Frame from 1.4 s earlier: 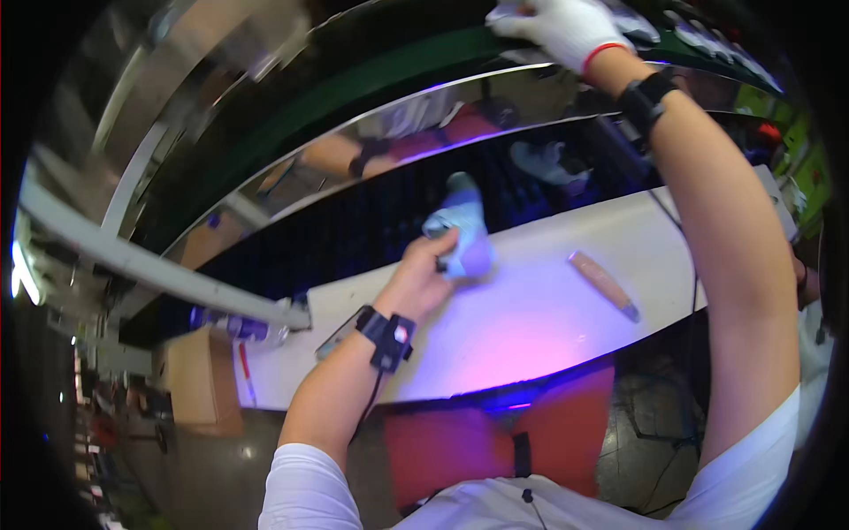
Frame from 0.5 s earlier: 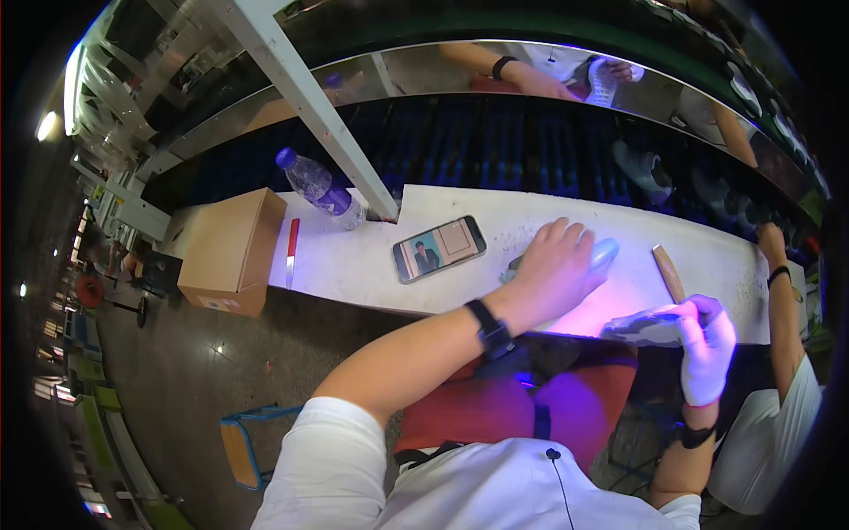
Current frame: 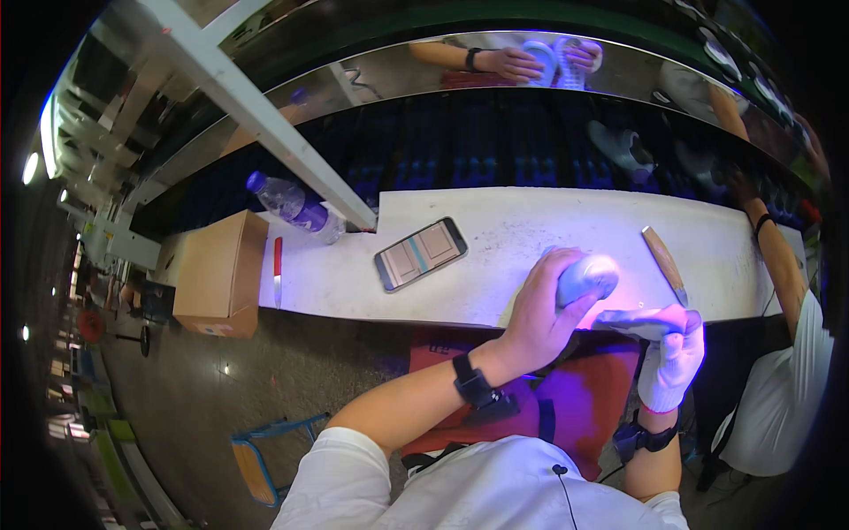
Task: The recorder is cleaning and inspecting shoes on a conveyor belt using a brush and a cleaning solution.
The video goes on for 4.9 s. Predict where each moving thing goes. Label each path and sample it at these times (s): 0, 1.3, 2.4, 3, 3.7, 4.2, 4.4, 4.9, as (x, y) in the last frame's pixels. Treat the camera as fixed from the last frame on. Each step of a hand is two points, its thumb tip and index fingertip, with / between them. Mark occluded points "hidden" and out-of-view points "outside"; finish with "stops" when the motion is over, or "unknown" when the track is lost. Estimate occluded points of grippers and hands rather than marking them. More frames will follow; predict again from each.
light blue sneaker upper: (581, 278) (559, 320) (493, 324) (589, 324) (593, 320) (624, 315) (622, 312) (584, 292)
white shoe sole: (641, 321) (564, 372) (497, 359) (600, 364) (600, 371) (635, 343) (618, 336) (614, 288)
left hand: (586, 295)/(576, 264) (561, 380)/(554, 347) (488, 369)/(474, 297) (547, 368)/(573, 318) (592, 374)/(575, 354) (608, 344)/(617, 319) (587, 343)/(605, 298) (582, 335)/(580, 265)
right hand: (668, 344)/(666, 327) (547, 388)/(581, 361) (506, 352)/(523, 337) (572, 391)/(617, 322) (584, 407)/(611, 342) (631, 356)/(647, 319) (643, 344)/(653, 320) (582, 301)/(589, 257)

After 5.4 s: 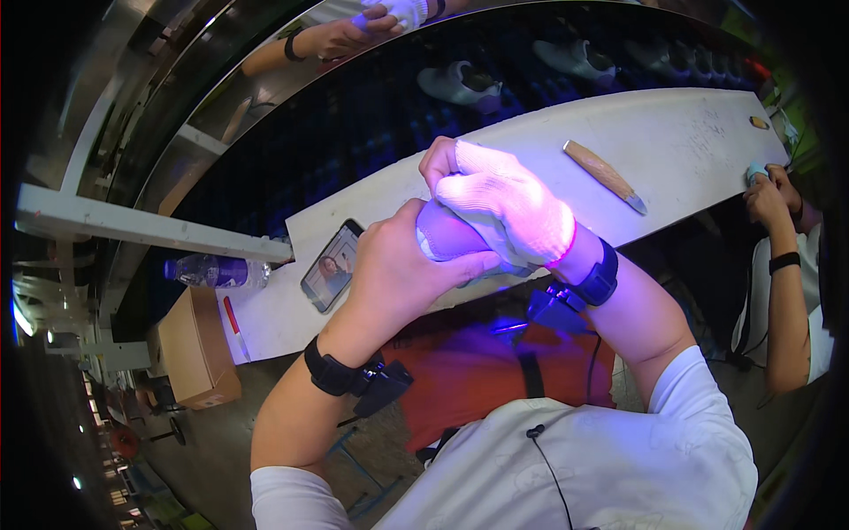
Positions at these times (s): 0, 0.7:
light blue sneaker upper: (454, 233) (550, 270)
white shoe sole: (488, 231) (579, 289)
left hand: (482, 261)/(442, 221) (559, 334)/(545, 269)
right hand: (445, 189)/(445, 200) (574, 306)/(540, 242)

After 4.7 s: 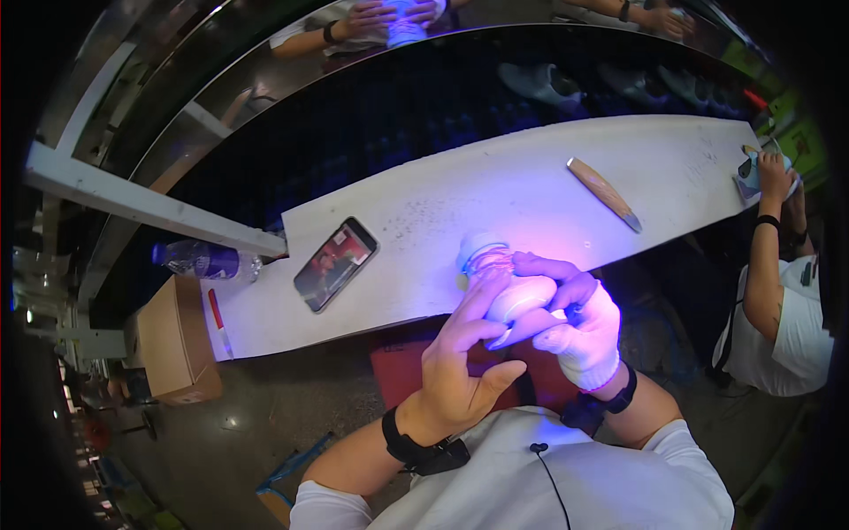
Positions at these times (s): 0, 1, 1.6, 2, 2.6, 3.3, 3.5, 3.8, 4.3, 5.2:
light blue sneaker upper: (507, 281) (515, 292) (463, 297) (455, 298) (432, 308) (522, 291) (511, 287) (541, 280) (584, 255) (501, 256)
white shoe sole: (528, 327) (517, 355) (461, 355) (457, 355) (453, 349) (563, 351) (552, 352) (562, 342) (590, 299) (544, 235)
left hand: (528, 354)/(508, 325) (521, 366)/(510, 325) (481, 396)/(459, 323) (452, 378)/(433, 338) (444, 363)/(402, 302) (546, 351)/(529, 331) (558, 353)/(532, 341) (564, 345)/(537, 327) (555, 308)/(558, 279) (521, 300)/(490, 230)
right hand: (531, 343)/(553, 315) (510, 378)/(537, 340) (481, 350)/(491, 323) (472, 348)/(496, 316) (460, 339)/(468, 329) (545, 393)/(558, 315) (543, 393)/(550, 314) (566, 367)/(578, 325) (596, 312)/(607, 289) (522, 251)/(510, 215)

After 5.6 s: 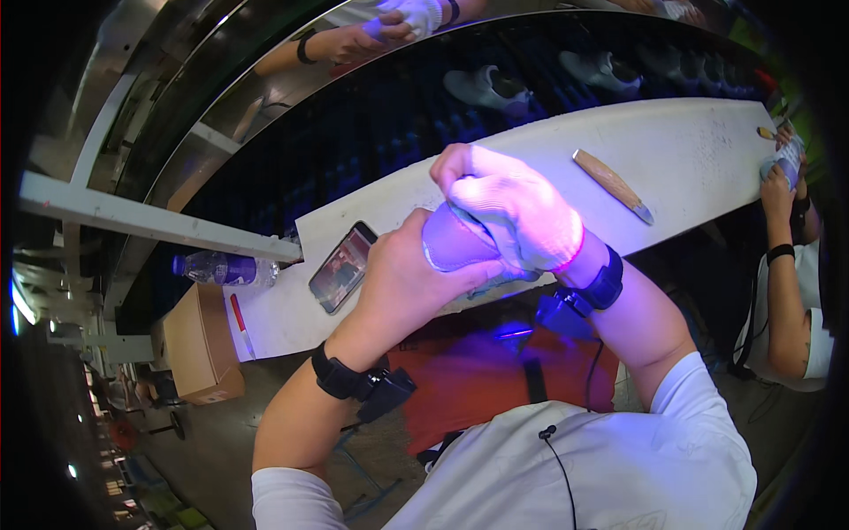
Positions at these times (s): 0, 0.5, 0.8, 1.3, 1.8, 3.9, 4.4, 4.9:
light blue sneaker upper: (458, 241) (548, 248) (545, 285) (464, 307) (467, 312) hidden hidden hidden
white shoe sole: (488, 231) (562, 228) (566, 316) (490, 331) (492, 333) hidden hidden hidden
light blue sneaker upper: (487, 90) (487, 90) (487, 90) (487, 90) (487, 90) (487, 90) (487, 90) (475, 108)
left hand: (482, 272)/(448, 226) (556, 296)/(514, 216) (537, 337)/(541, 284) (462, 348)/(435, 306) (463, 350)/(431, 321) (454, 376)/(443, 349) (447, 135)/(416, 122) (463, 116)/(462, 112)
right hand: (468, 182)/(461, 193) (565, 221)/(522, 198) (570, 329)/(539, 272) (509, 338)/(504, 264) (510, 344)/(501, 277) outside outside outside

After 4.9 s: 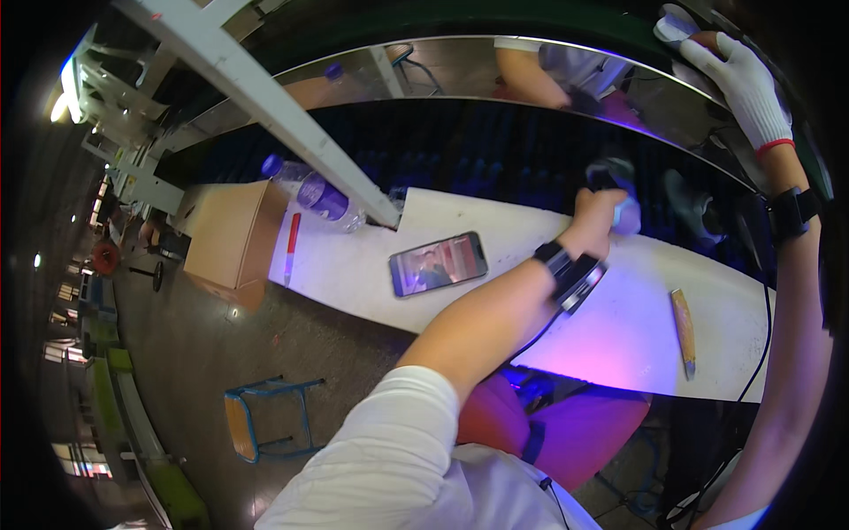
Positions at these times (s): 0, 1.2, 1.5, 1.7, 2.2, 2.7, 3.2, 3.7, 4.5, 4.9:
light blue sneaker upper: (614, 192) (583, 328) (551, 391) (566, 396) (571, 413) (570, 417) (564, 398) (513, 385) (518, 396) (572, 403)
white shoe sole: (681, 29) (636, 390) (622, 398) (582, 414) (549, 426) (535, 440) (507, 424) (459, 413) (494, 427) (562, 444)
left hand: (586, 179)/(583, 173) (603, 332)/(592, 299) (572, 388)/(565, 358) (559, 405)/(555, 398) (539, 450)/(518, 417) (524, 463)/(502, 433) (498, 431)/(514, 405) (467, 427)/(474, 398) (470, 422)/(496, 366) (547, 427)/(546, 399)
right hand: (652, 8)/(670, 22) (672, 429)/(668, 399) (650, 440)/(657, 401) (588, 448)/(614, 416) (550, 450)/(582, 427) (530, 458)/(572, 443) (510, 426)/(550, 414) (499, 405)/(531, 388) (508, 404)/(551, 387) (530, 479)/(579, 424)

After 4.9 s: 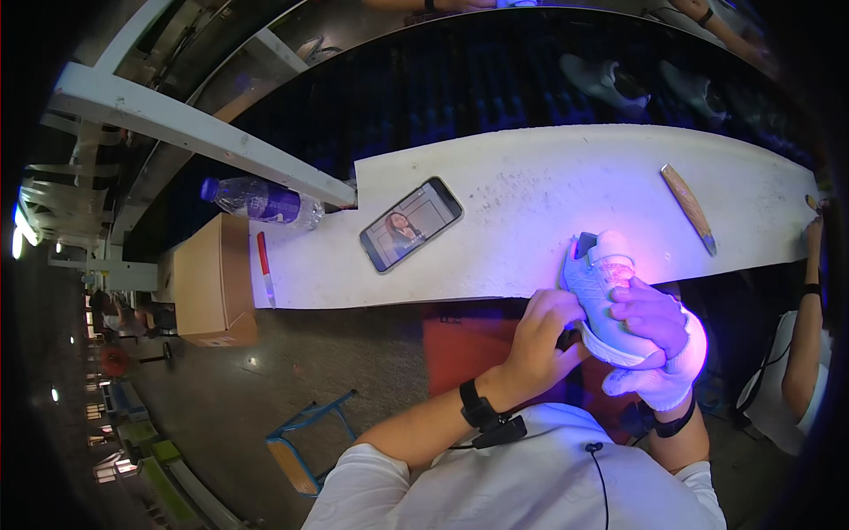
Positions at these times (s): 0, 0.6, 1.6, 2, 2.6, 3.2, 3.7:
light blue sneaker upper: (610, 294) (617, 290) (589, 253) (563, 238) (657, 242) (621, 286) (663, 194)
white shoe sole: (613, 355) (621, 346) (636, 254) (631, 222) (670, 234) (613, 341) (682, 248)
left hand: (592, 343)/(583, 310) (624, 349)/(601, 323) (602, 300)/(616, 212) (584, 290)/(555, 218) (645, 284)/(624, 209) (585, 363)/(621, 262) (548, 366)/(475, 267)
right hand: (592, 397)/(625, 318) (609, 376)/(638, 319) (676, 252)/(643, 209) (658, 176)/(629, 179) (686, 212)/(666, 191) (614, 355)/(653, 264) (739, 192)/(754, 164)

